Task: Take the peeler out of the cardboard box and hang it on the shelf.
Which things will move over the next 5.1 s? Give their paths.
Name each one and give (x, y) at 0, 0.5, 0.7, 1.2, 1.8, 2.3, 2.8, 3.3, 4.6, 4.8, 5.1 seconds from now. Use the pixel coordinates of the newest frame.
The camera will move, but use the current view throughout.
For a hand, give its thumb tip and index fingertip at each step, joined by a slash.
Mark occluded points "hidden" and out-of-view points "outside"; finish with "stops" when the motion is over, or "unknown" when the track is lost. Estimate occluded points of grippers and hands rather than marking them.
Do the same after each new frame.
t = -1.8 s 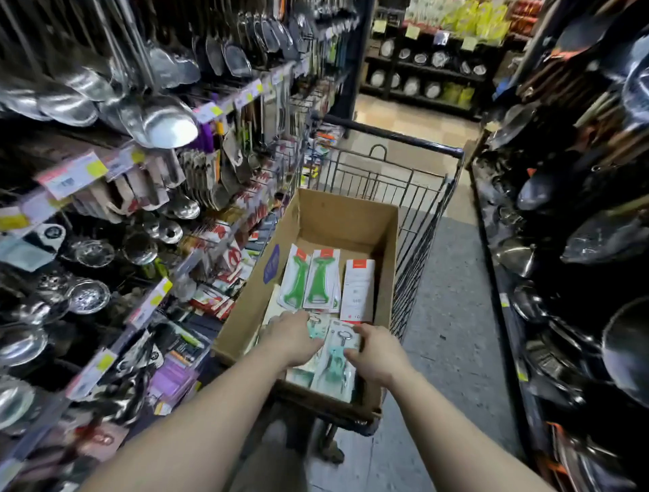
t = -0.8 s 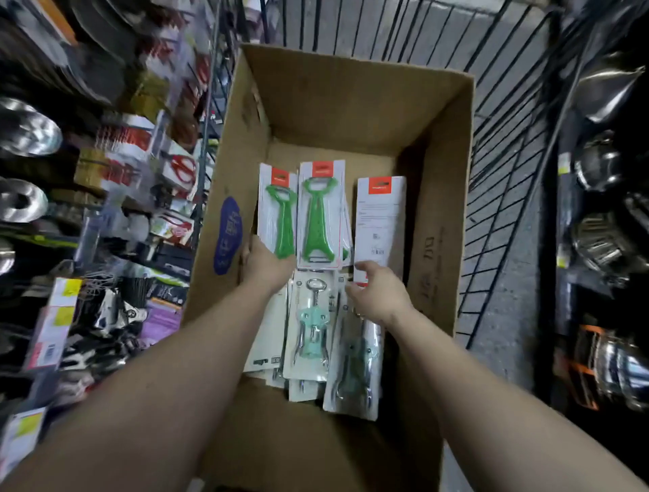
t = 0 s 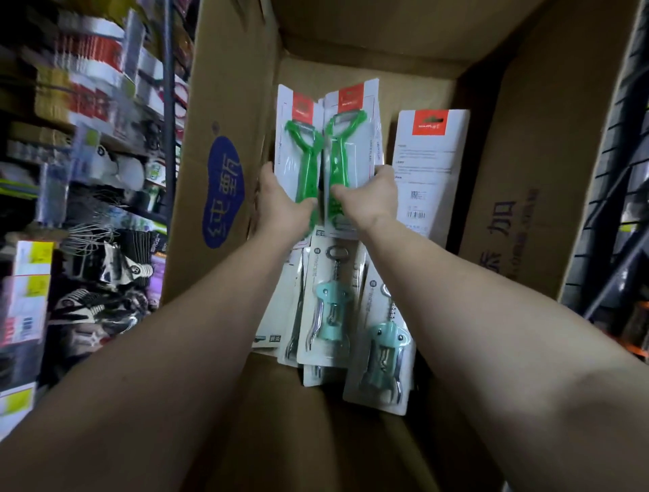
green peeler in white pack: (300, 162) (309, 166) (304, 197) (128, 482) hidden hidden hidden hidden hidden hidden hidden
green peeler in white pack: (350, 154) (390, 207) (418, 214) (308, 478) hidden hidden hidden hidden hidden hidden hidden
left hand: (312, 196)/(265, 161) (314, 209)/(268, 168) (308, 246)/(279, 209) outside/(55, 476) unknown
right hand: (332, 187)/(364, 178) (380, 225)/(421, 211) (408, 243)/(429, 237) outside/(337, 480) unknown

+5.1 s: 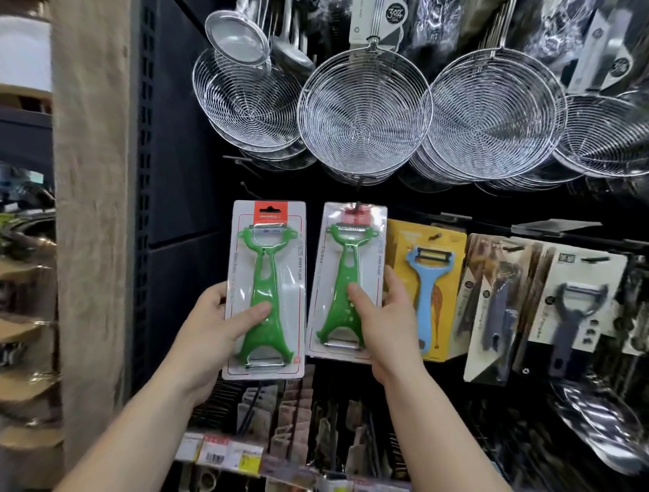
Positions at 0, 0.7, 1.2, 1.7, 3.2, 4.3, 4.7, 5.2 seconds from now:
green peeler in white pack: (266, 289) (291, 307) (344, 288) (348, 281) (345, 277) hidden hidden hidden
green peeler in white pack: (346, 281) (350, 268) hidden hidden hidden hidden hidden hidden
left hand: (271, 307)/(261, 285) (292, 326)/(279, 305) (345, 329)/(327, 277) (349, 310)/(332, 267) outside unknown
right hand: (349, 286)/(377, 261) (326, 331)/(346, 303) (350, 331)/(376, 299) (355, 313)/(377, 290) outside unknown

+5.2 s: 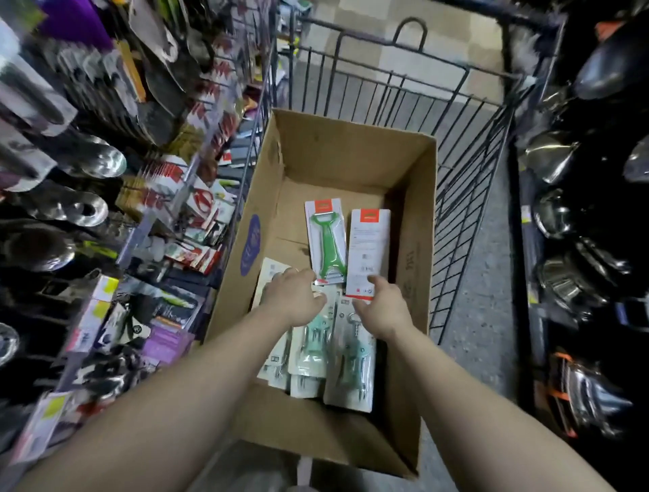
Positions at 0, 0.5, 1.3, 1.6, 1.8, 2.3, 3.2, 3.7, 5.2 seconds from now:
green peeler in white pack: (367, 252) (368, 248) (335, 240) (338, 220) (300, 226) (287, 273) (290, 228) (123, 335) hidden
green peeler in white pack: (327, 239) (327, 239) (327, 239) (327, 239) (327, 239) (308, 231) (344, 220) (234, 284) hidden
left hand: (324, 295)/(312, 274) (331, 284)/(318, 271) (342, 251)/(345, 255) (324, 245)/(331, 246) (289, 246)/(295, 248) (270, 280)/(273, 279) (282, 225)/(265, 226) (140, 404)/(119, 375) unknown
right hand: (354, 298)/(369, 275) (364, 276)/(386, 264) (344, 272)/(341, 255) (342, 264)/(343, 250) (345, 259)/(348, 250) (306, 253)/(327, 249) (335, 246)/(352, 240) (229, 356)/(250, 304) unknown

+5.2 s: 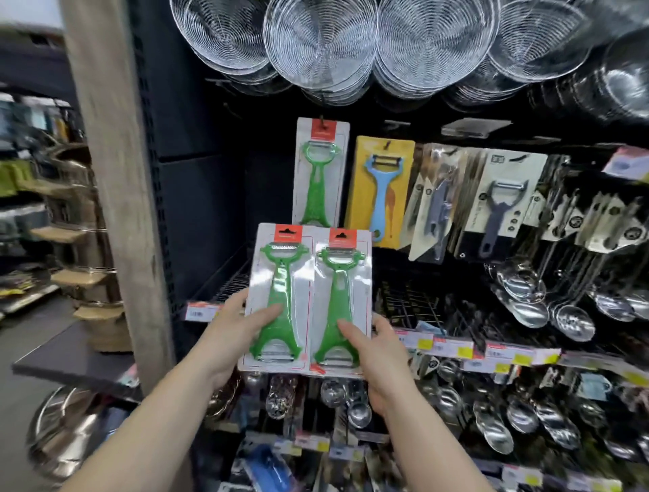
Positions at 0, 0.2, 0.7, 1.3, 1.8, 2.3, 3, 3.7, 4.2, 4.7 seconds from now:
green peeler in white pack: (279, 297) (272, 270) (262, 213) (259, 185) (264, 186) (265, 197) (310, 185) (318, 186) stops
green peeler in white pack: (340, 301) (332, 276) (326, 211) (320, 186) (323, 185) (322, 184) hidden hidden hidden hidden
left hand: (288, 303)/(277, 287) (274, 281)/(266, 267) (270, 225)/(263, 221) (261, 195)/(255, 189) (261, 196)/(260, 191) (262, 208)/(263, 203) (303, 203)/(298, 190) (315, 202)/(313, 200) (309, 248)/(298, 239) (369, 349)/(365, 323)
right hand: (335, 316)/(353, 307) (328, 296)/(339, 285) (327, 232)/(337, 219) (311, 205)/(329, 193) (315, 202)/(325, 191) (313, 202)/(328, 193) (307, 220)/(323, 198) (317, 212)/(325, 191) (318, 248)/(335, 235) (372, 356)/(393, 340)

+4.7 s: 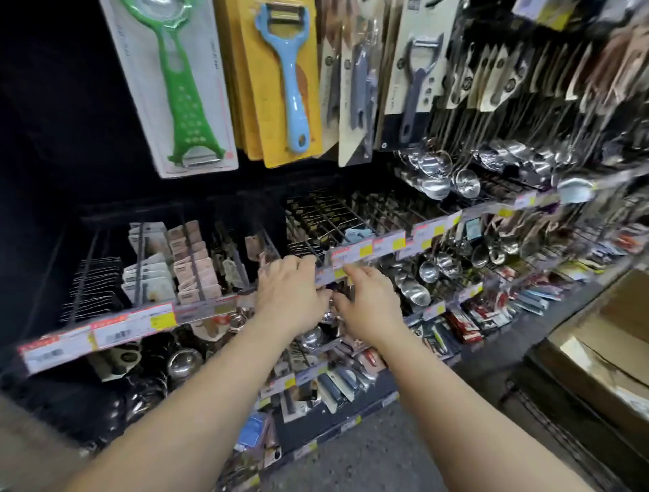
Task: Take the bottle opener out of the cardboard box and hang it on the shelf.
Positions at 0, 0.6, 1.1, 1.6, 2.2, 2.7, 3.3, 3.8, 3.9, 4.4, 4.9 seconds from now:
mint corkscrew bottle opener pack: hidden outside outside outside (643, 420) (637, 421) outside outside outside (573, 287) (420, 291)
mint corkscrew bottle opener pack: hidden (607, 393) (607, 393) (607, 393) (602, 393) (602, 393) (607, 385) (608, 337) (609, 326) (535, 289) (380, 315)
left hand: (331, 285)/(311, 258) (623, 371)/(591, 351) outside/(648, 361) (634, 354)/(613, 343) (608, 392)/(575, 380) (616, 397)/(586, 393) (605, 386)/(599, 388) (617, 348)/(601, 342) (617, 338)/(600, 331) (542, 299)/(525, 293) (387, 319)/(366, 319)
right hand: (335, 291)/(346, 264) (626, 377)/(623, 364) outside outside (638, 422)/outside outside outside outside outside (564, 291)/(565, 289) (418, 298)/(413, 291)

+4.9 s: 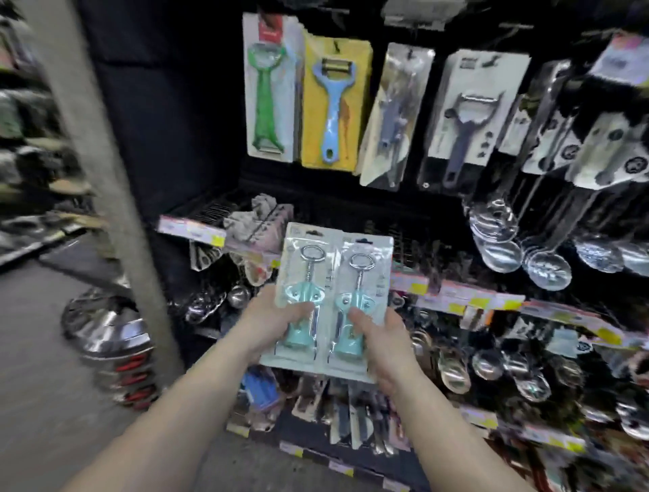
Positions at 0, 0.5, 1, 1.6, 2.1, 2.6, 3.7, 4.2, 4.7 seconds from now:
mint corkscrew bottle opener pack: (357, 306) (198, 223) (189, 171) (178, 90) (171, 71) (175, 72) (196, 52) hidden hidden
mint corkscrew bottle opener pack: (305, 297) (139, 220) (129, 173) (113, 106) (104, 90) (116, 89) (162, 82) (174, 78) (189, 83)
left hand: (312, 307)/(304, 301) (147, 222)/(146, 217) (134, 169)/(136, 172) (124, 112)/(116, 109) (109, 92)/(104, 88) (113, 89)/(113, 89) (163, 92)/(149, 76) (172, 77)/(171, 70) (185, 91)/(185, 93)
right hand: (351, 310)/(354, 304) (189, 225)/(195, 221) (189, 174)/(190, 173) (182, 91)/(184, 91) (174, 71)/(174, 72) (176, 72)/(178, 76) (158, 109)/(168, 92) (165, 95)/(172, 82) (182, 98)/(179, 86)

